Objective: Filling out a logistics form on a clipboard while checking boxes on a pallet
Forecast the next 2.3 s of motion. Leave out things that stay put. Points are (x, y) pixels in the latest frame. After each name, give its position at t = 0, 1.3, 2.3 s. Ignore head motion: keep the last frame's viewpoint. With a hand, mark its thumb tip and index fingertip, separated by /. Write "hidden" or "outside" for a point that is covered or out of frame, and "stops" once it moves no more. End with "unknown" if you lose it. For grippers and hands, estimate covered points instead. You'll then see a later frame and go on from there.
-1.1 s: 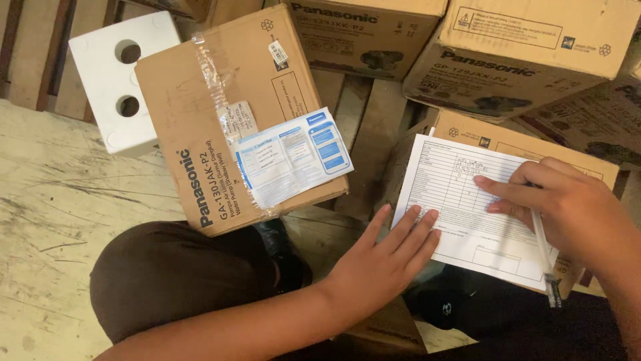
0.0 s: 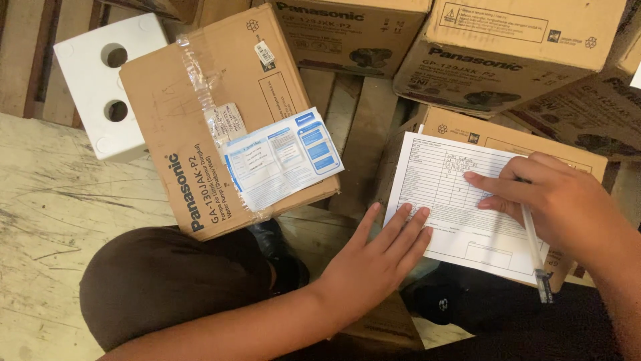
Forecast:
left hand: (408, 261)/(429, 231) (402, 255)/(433, 231) (411, 248)/(438, 230)
right hand: (489, 205)/(468, 177) (484, 205)/(475, 177) (467, 212)/(474, 216)

